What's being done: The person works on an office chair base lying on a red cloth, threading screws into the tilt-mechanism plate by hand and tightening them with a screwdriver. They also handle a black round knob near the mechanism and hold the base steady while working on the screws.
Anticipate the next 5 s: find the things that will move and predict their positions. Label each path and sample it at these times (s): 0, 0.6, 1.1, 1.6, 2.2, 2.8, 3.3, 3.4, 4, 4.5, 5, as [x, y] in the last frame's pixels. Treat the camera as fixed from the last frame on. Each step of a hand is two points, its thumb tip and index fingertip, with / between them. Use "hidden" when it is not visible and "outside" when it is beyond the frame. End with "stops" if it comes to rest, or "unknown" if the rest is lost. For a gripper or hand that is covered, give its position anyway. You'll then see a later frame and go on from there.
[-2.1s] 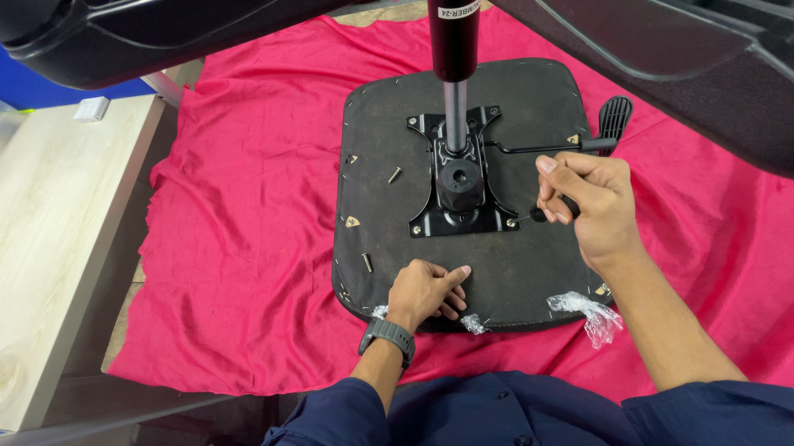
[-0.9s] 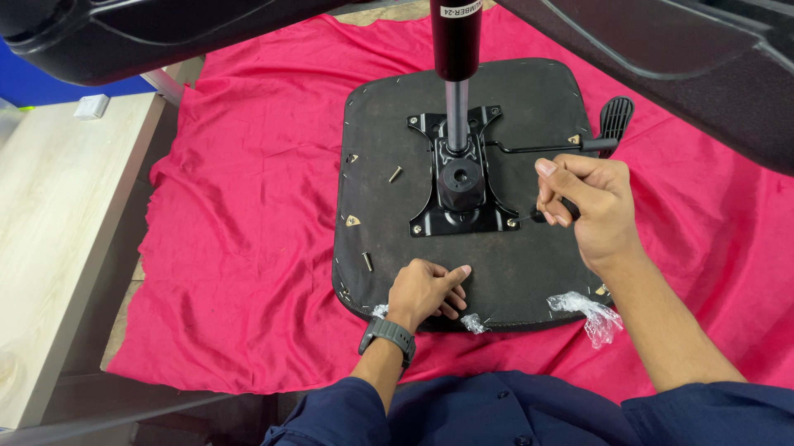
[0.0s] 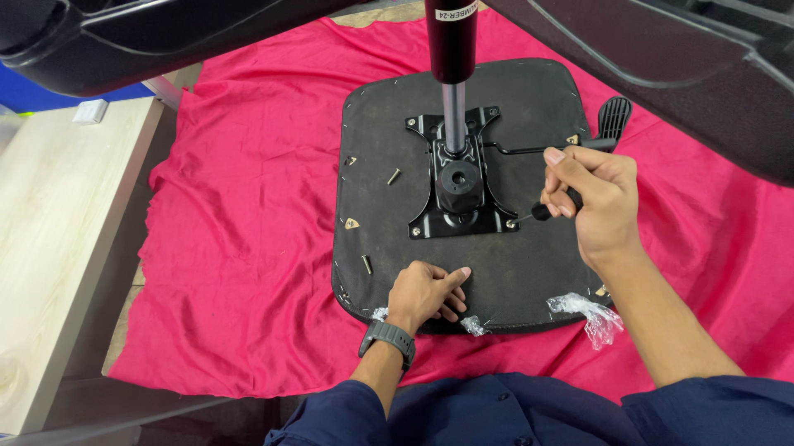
black-handled screwdriver: [550, 209] [545, 206] [549, 207] [534, 207] [553, 195] [562, 193] [555, 193] [554, 192] [549, 192] [539, 192] [550, 191]
right hand: [554, 151]/[551, 189] [554, 144]/[550, 181] [578, 134]/[564, 174] [536, 147]/[528, 178] [555, 184]/[558, 172] [563, 161]/[596, 184] [561, 174]/[568, 174] [560, 173]/[564, 172] [553, 179]/[559, 170] [547, 197]/[549, 151] [536, 151]/[570, 152]

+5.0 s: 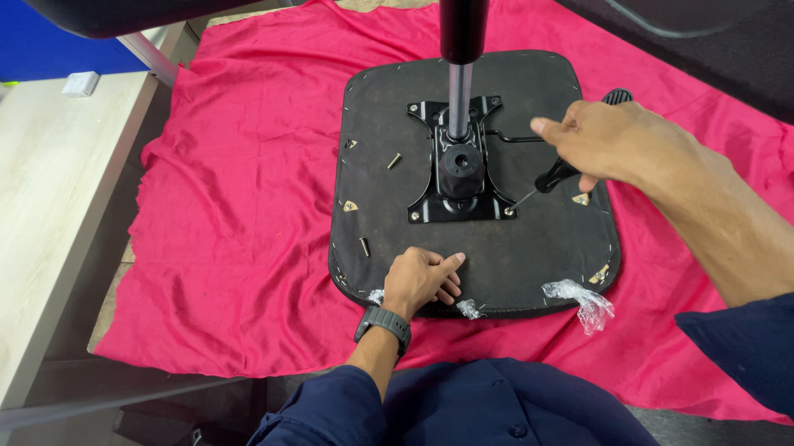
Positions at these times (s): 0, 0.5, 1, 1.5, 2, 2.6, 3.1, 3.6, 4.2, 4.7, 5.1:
black-handled screwdriver: [551, 180] [549, 172] [562, 174] [546, 172] [554, 177] [561, 180] [535, 176] [510, 166] [528, 201] [542, 201] [542, 202]
right hand: [540, 139]/[572, 142] [567, 177]/[555, 128] [559, 130]/[582, 138] [562, 174]/[549, 128] [557, 166]/[569, 127] [558, 146]/[571, 142] [533, 177]/[530, 128] [485, 164]/[497, 166] [525, 179]/[524, 180] [537, 168]/[547, 184] [554, 188]/[539, 186]

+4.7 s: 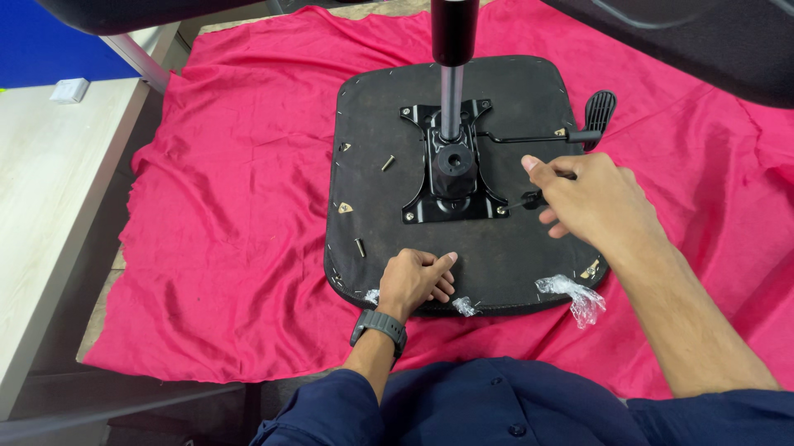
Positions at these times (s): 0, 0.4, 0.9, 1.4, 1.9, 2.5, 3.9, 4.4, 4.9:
black-handled screwdriver: [533, 199] [534, 201] [534, 202] [535, 201] [545, 203] [539, 206] [584, 196] [654, 222] [688, 232]
left hand: [452, 254]/[449, 280] [452, 254]/[448, 281] [452, 254]/[447, 282] [451, 253]/[448, 280] [451, 253]/[448, 280] [451, 253]/[448, 280] [450, 253]/[447, 281] [451, 256]/[448, 283] [438, 245]/[438, 271]
right hand: [528, 167]/[538, 183] [545, 187]/[531, 186] [539, 201]/[531, 187] [535, 205]/[525, 190] [553, 220]/[537, 192] [545, 201]/[540, 182] [570, 202]/[597, 184] [665, 196]/[691, 196] [690, 206]/[736, 205]

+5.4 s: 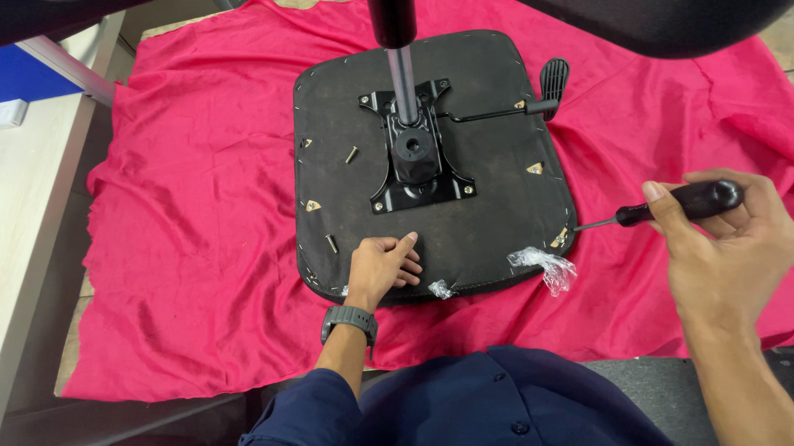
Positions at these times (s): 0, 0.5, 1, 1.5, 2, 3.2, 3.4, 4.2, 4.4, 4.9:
black-handled screwdriver: [661, 208] [655, 222] [631, 231] [640, 252] [629, 206] [625, 129] [614, 143] [600, 155] [611, 167] [604, 173]
left hand: [412, 234]/[414, 259] [413, 234]/[415, 258] [413, 234]/[416, 258] [412, 234]/[416, 258] [412, 233]/[416, 257] [457, 175]/[453, 196] [475, 172]/[471, 195] [489, 197]/[480, 217] [494, 199]/[482, 219] [496, 200]/[486, 218]
right hand: [655, 188]/[696, 183] [651, 208]/[687, 198] [615, 234]/[635, 209] [623, 256]/[642, 231] [616, 177]/[646, 183] [606, 118]/[626, 98] [596, 109]/[611, 118] [612, 120]/[590, 125] [629, 110]/[610, 138] [613, 119]/[597, 150]

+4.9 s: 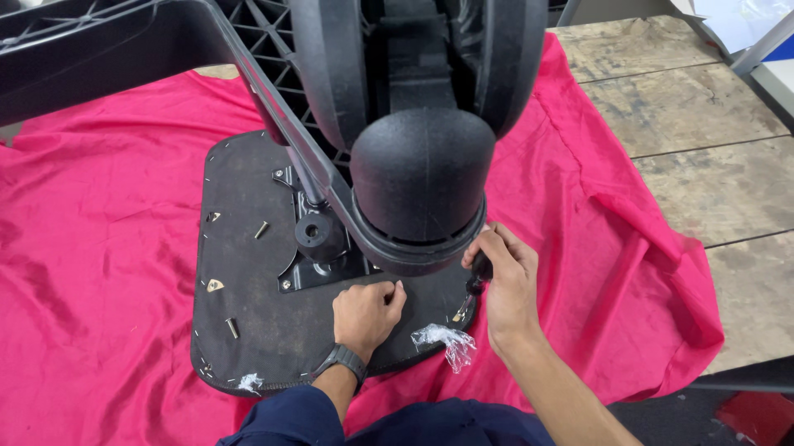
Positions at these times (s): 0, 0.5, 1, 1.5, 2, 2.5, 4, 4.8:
black-handled screwdriver: [478, 278] [477, 285] [468, 287] [474, 282] [469, 287] [478, 292] [475, 290] [471, 294]
right hand: [483, 230]/[472, 255] [481, 244]/[474, 260] [463, 244]/[470, 261] [484, 232]/[475, 258] [467, 237]/[456, 248] [481, 236]/[469, 275] [471, 241]/[467, 278] [458, 250]/[459, 287]

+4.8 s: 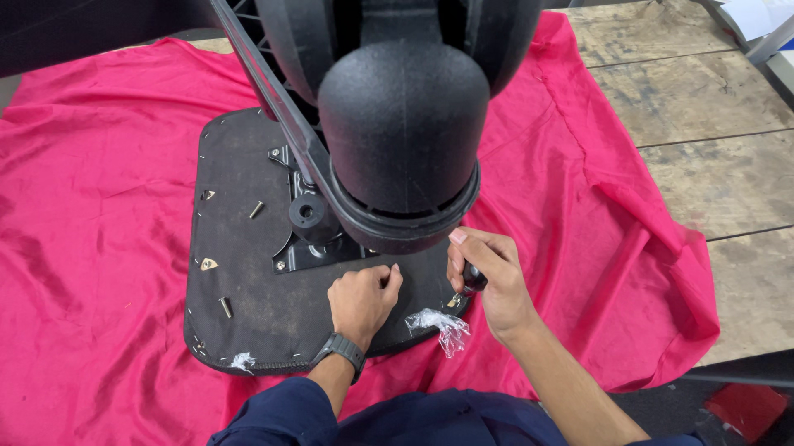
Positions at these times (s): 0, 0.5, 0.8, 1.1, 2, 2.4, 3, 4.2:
right hand: [462, 233]/[461, 271] [471, 229]/[464, 267] [491, 222]/[479, 257] [497, 226]/[480, 256] [461, 239]/[456, 269] [464, 241]/[457, 269] [462, 237]/[459, 266] [435, 247]/[449, 278]

